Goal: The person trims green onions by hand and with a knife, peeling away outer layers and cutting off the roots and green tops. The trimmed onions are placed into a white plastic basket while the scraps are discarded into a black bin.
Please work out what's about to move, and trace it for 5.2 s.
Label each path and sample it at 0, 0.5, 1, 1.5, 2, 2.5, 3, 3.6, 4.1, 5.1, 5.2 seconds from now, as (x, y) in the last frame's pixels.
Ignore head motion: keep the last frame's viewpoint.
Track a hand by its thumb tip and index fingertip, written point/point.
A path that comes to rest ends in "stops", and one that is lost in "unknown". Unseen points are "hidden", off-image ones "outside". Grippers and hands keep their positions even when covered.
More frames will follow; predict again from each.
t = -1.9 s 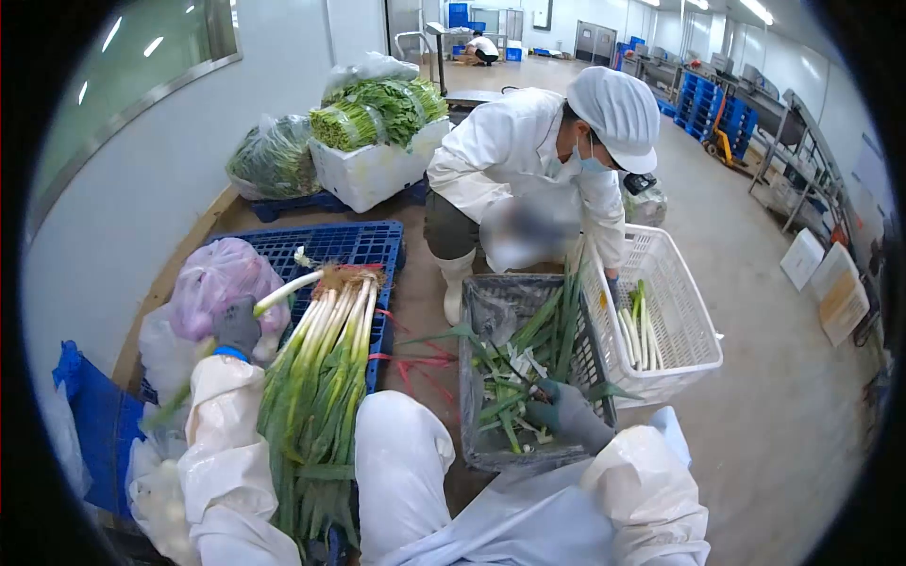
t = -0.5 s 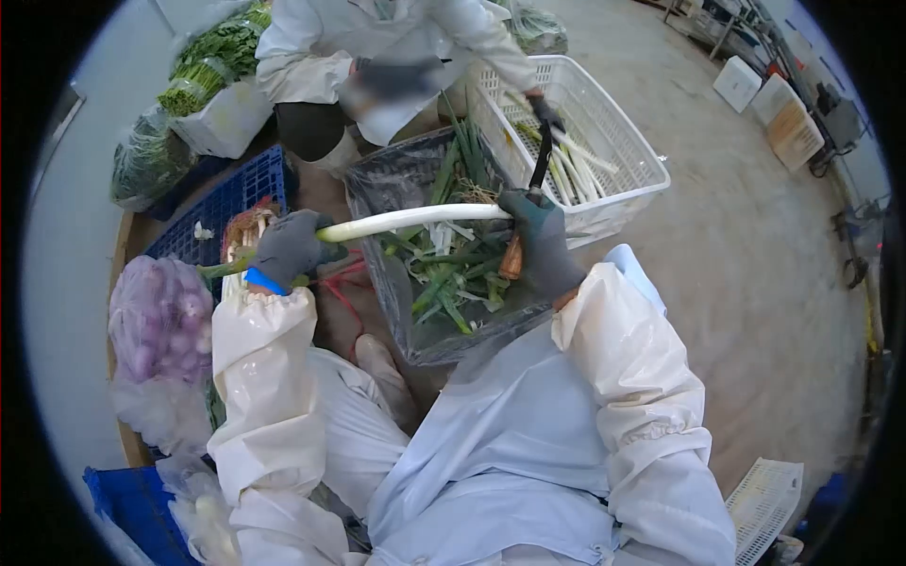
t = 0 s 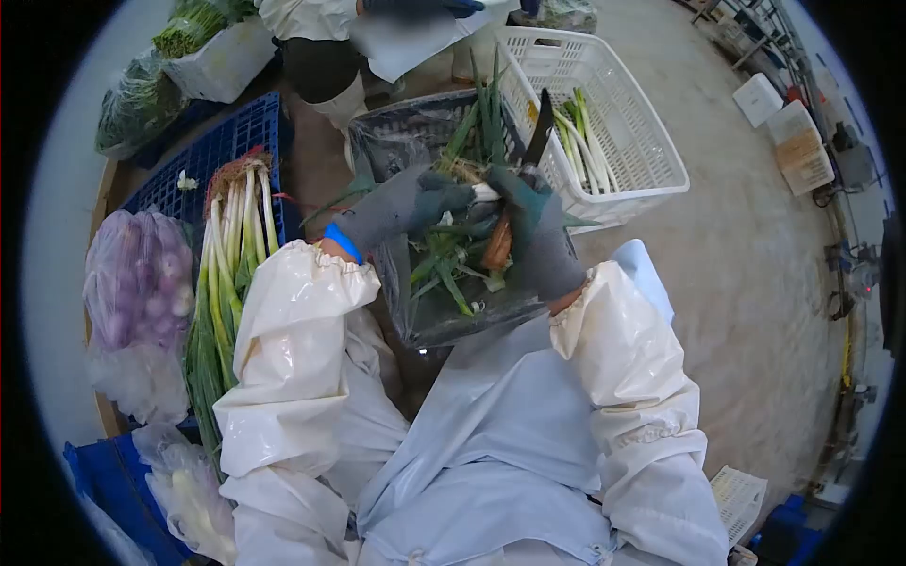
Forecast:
long green onion: (425, 202) (335, 193) (326, 187) (299, 219) (291, 215) (340, 208) (297, 176) (376, 154) (426, 176) (437, 169) (438, 170)
curved knife with wooden handle: (524, 173) (493, 191) (473, 210) (477, 207) (502, 220) (544, 181) (573, 170) (450, 170) (476, 167) (502, 146) (498, 147)
left hand: (474, 200)/(462, 211) (424, 147)/(404, 156) (417, 136)/(392, 164) (436, 167)/(417, 171) (465, 219)/(443, 197) (472, 238)/(454, 201) (222, 176)/(257, 159) (341, 129)/(363, 118) (397, 151)/(412, 139) (407, 128)/(428, 127) (432, 139)/(438, 136)
right hand: (498, 173)/(491, 175) (479, 208)/(481, 202) (459, 225)/(462, 212) (460, 218)/(464, 218) (483, 196)/(475, 208) (530, 182)/(518, 189) (558, 181)/(541, 172) (420, 184)/(419, 175) (445, 177)/(440, 177) (473, 155)/(468, 170) (469, 155)/(462, 165)

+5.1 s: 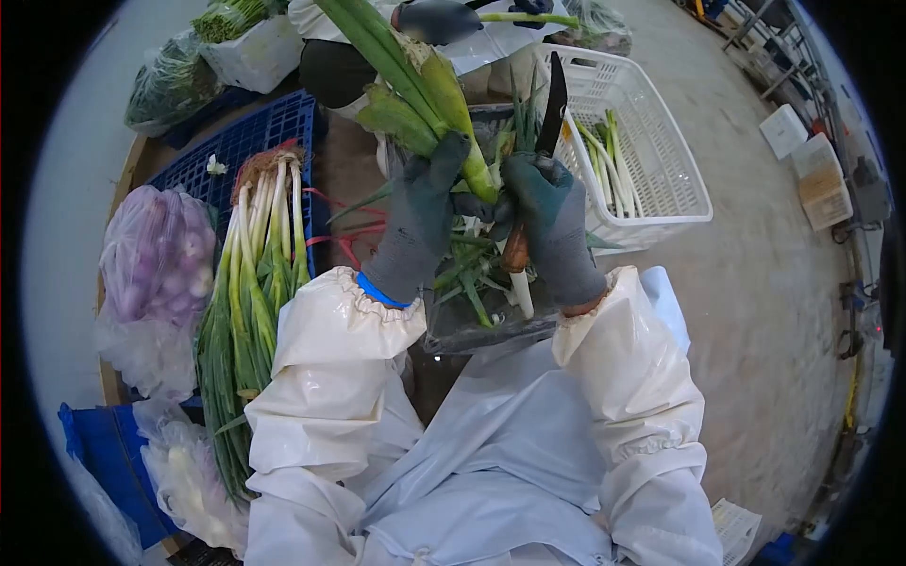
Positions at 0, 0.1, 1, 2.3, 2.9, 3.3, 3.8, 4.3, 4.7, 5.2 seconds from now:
long green onion: (477, 178) (478, 180) (348, 163) (413, 171) (415, 168) (420, 164) (381, 161) (298, 172) (374, 166) (446, 182)
curved knife with wooden handle: (541, 163) (537, 163) (679, 145) (490, 197) (494, 192) (456, 211) (553, 178) (713, 165) (493, 201) (495, 186)
left hand: (453, 136)/(471, 137) (476, 149)/(480, 146) (348, 129)/(343, 119) (427, 150)/(428, 145) (406, 137)/(421, 128) (438, 175)/(440, 156) (348, 122)/(364, 110) (292, 147)/(291, 134) (381, 168)/(378, 150) (434, 165)/(438, 147)
right hand: (513, 168)/(506, 182) (508, 168)/(501, 177) (651, 130)/(637, 130) (456, 207)/(464, 192) (459, 202)/(468, 191) (461, 220)/(468, 200) (538, 161)/(524, 166) (699, 139)/(684, 132) (456, 211)/(467, 185) (460, 208)/(461, 191)

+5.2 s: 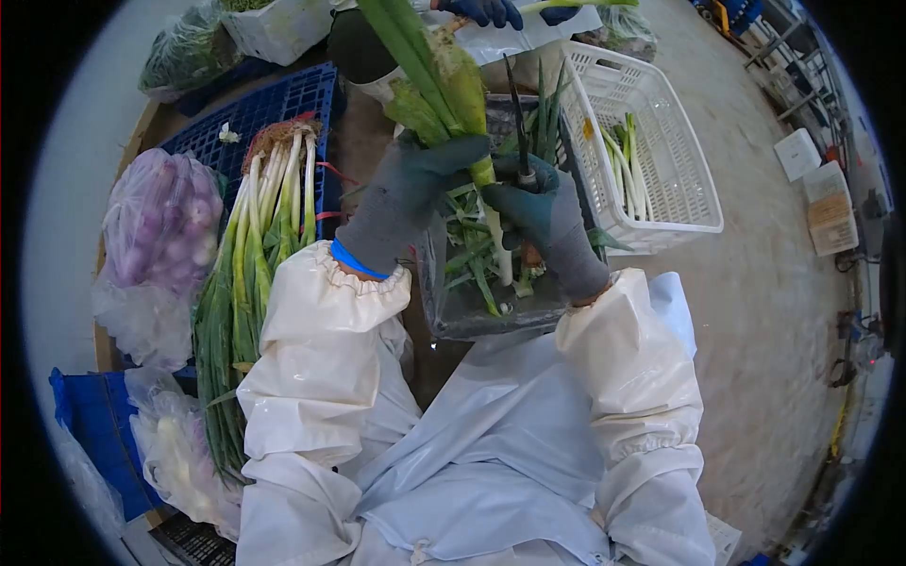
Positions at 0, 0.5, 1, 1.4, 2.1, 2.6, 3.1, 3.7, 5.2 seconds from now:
long green onion: (478, 163) (473, 162) (470, 159) (410, 134) (326, 125) (360, 126) (396, 130) (417, 125) (395, 142)
curved knife with wooden handle: (525, 173) (514, 184) (506, 191) (525, 187) (747, 167) (513, 209) (507, 190) (497, 187) (521, 187)
left hand: (471, 144)/(475, 126) (474, 132)/(462, 119) (472, 130)/(460, 121) (399, 93)/(389, 89) (304, 89)/(285, 90) (334, 120)/(311, 82) (387, 106)/(392, 99) (432, 116)/(431, 116) (378, 116)/(393, 91)
right hand: (489, 190)/(490, 174) (479, 192)/(498, 170) (478, 192)/(491, 173) (486, 198)/(492, 190) (706, 139)/(704, 126) (483, 228)/(492, 207) (484, 215)/(493, 195) (490, 197)/(501, 193) (493, 196)/(498, 177)

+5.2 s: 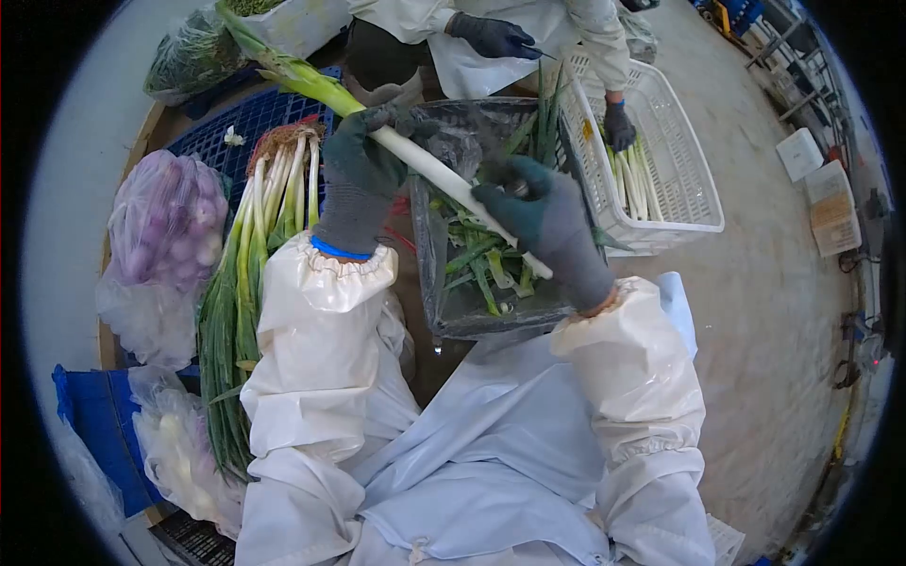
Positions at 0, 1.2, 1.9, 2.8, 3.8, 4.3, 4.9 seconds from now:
long green onion: (394, 141) (402, 144) (395, 140) (348, 142) (427, 142) (383, 138) (403, 129)
curved knife with wooden handle: (515, 184) (520, 170) (462, 198) (658, 132) (496, 182) (635, 146) (484, 187)
left hand: (377, 117)/(391, 92) (363, 105)/(393, 93) (376, 116)/(394, 108) (294, 101)/(322, 85) (421, 117)/(416, 110) (350, 101)/(350, 107) (400, 99)/(390, 96)
right hand: (488, 193)/(494, 175) (482, 178)/(480, 178) (458, 208)/(465, 196) (621, 128)/(609, 124) (470, 211)/(488, 198) (574, 155)/(580, 162) (464, 210)/(475, 177)

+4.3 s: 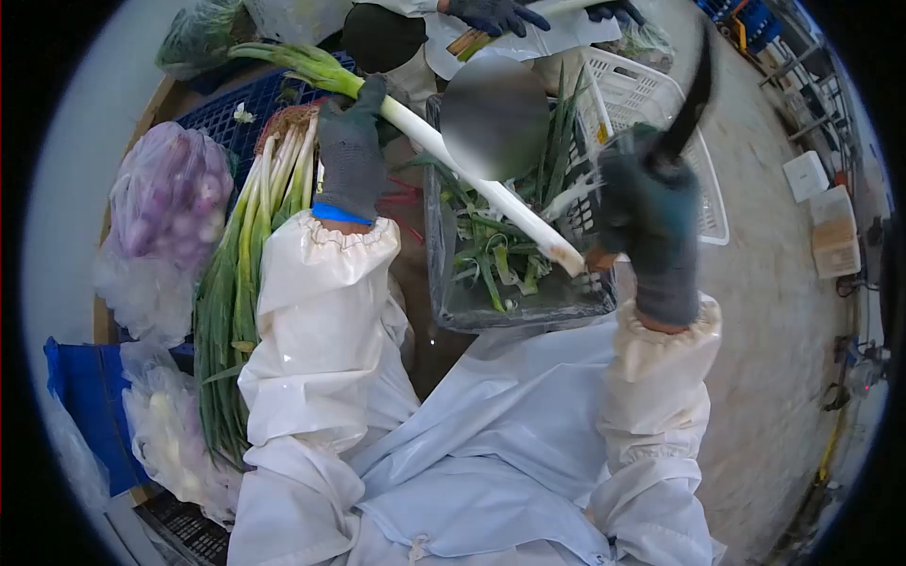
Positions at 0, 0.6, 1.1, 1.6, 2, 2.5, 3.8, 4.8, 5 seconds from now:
long green onion: (408, 122) (430, 113) (459, 115) (462, 115) (462, 113) (417, 105) (403, 93) (390, 85) (378, 83)
curved knife with wooden handle: (665, 153) (506, 180) (533, 167) (550, 166) (540, 172) (585, 152) (567, 173) stops
left hand: (377, 81)/(375, 87) (430, 83)/(419, 79) (471, 109)/(473, 107) (469, 103)/(477, 99) (474, 107)/(479, 104) (419, 80)/(420, 89) (405, 82)/(412, 90) (363, 69)/(390, 59) (349, 68)/(375, 57)
right hand: (606, 155)/(610, 163) (485, 200)/(497, 169) (494, 192)/(512, 181) (502, 182)/(516, 175) (498, 185)/(507, 182) (542, 162)/(548, 166) (524, 191)/(525, 182) (534, 186)/(529, 190) (542, 176)/(548, 180)

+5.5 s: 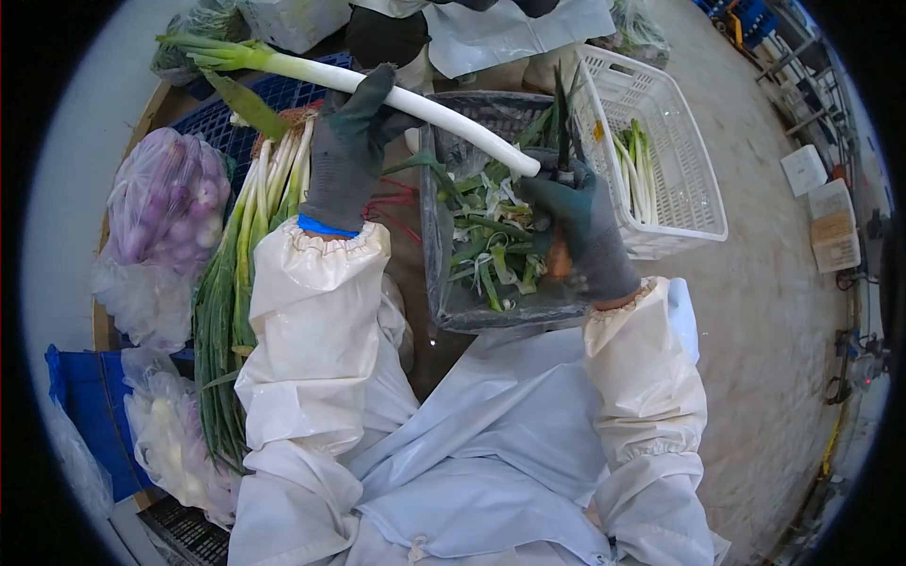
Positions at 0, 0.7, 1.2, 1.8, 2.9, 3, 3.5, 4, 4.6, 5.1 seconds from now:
long green onion: (371, 89) (374, 96) (394, 93) (397, 96) (378, 93) (371, 86) (385, 92) (522, 153) (564, 176) (570, 163)
curved knife with wooden handle: (563, 170) (536, 172) (536, 172) (529, 186) (548, 166) (536, 185) (562, 195) (674, 169) (641, 159) (633, 157)
left hand: (379, 82)/(388, 76) (410, 89)/(399, 92) (436, 97)/(420, 95) (439, 99)/(424, 96) (421, 90)/(409, 93) (426, 87)/(412, 89) (415, 86)/(411, 85) (540, 155)/(528, 130) (589, 191)/(579, 156) (577, 150)/(583, 174)
right hand: (530, 175)/(524, 172) (504, 194)/(511, 177) (498, 201)/(510, 188) (489, 209)/(507, 198) (514, 190)/(526, 174) (503, 211)/(514, 192) (527, 196)/(529, 183) (609, 145)/(623, 130) (601, 149)/(594, 150) (600, 151)/(594, 146)

